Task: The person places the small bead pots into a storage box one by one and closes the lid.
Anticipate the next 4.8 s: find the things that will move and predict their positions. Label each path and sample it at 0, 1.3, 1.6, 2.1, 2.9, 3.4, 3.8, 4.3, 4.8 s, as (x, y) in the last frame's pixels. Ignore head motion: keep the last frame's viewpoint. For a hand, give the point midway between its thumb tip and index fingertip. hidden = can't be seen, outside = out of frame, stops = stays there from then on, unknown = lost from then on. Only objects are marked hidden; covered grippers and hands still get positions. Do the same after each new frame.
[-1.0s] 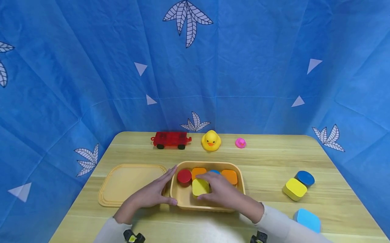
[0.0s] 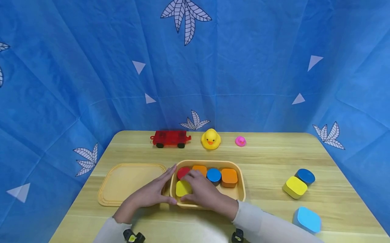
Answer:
light blue square bead pot: (307, 220) (307, 220) (307, 220) (307, 220) (307, 220) (305, 220) (301, 219) (282, 205) (245, 186)
right hand: (182, 189) (217, 179) (238, 176) (274, 183) (301, 208) (299, 212) (295, 213) (277, 200) (240, 183)

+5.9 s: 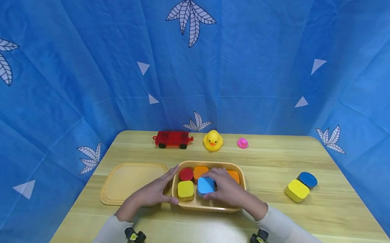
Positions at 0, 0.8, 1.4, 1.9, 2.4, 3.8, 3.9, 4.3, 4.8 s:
right hand: (203, 187) (198, 189) (201, 189) (214, 184) (236, 180) (295, 187) (295, 187) (296, 190) (293, 190)

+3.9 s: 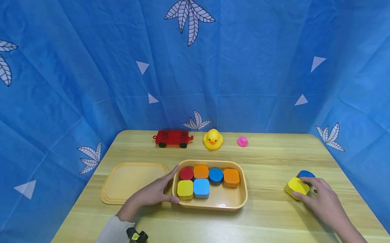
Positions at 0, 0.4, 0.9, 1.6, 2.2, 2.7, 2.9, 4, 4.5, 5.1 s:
yellow square bead pot: (297, 188) (297, 188) (296, 190) (271, 181) (236, 181) (222, 183) (219, 186) (216, 190) stops
right hand: (295, 185) (296, 188) (293, 188) (269, 179) (236, 180) (223, 181) (219, 183) (222, 184) (251, 174) (294, 167)

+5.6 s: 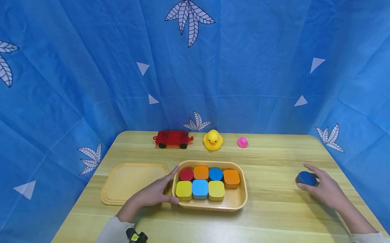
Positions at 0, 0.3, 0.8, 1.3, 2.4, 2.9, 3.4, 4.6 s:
blue round bead pot: (306, 179) (306, 179) (304, 178) (294, 176) (250, 179) (236, 185) (235, 189) (232, 197)
right hand: (300, 173) (301, 173) (299, 173) (289, 172) (246, 176) (232, 183) (229, 188) (230, 187)

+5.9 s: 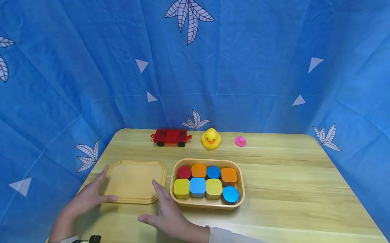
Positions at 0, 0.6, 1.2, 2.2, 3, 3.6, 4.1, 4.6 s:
beige storage box lid: (133, 182) (132, 182) (130, 181) (129, 171) (174, 157) (200, 157) (205, 171) (205, 179)
left hand: (117, 179) (107, 184) (105, 181) (104, 170) (144, 165) (164, 154) (173, 154) (178, 162)
right hand: (147, 195) (152, 188) (152, 188) (158, 181) (208, 163) (239, 156) (238, 154) (236, 161)

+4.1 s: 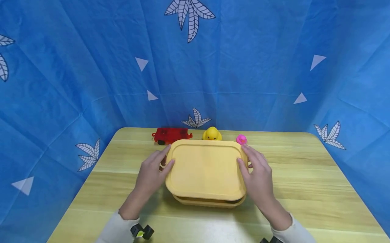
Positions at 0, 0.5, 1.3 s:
beige storage box lid: (206, 170) (207, 178) (208, 181)
left hand: (174, 153) (179, 161) (182, 164)
right hand: (240, 153) (238, 159) (236, 165)

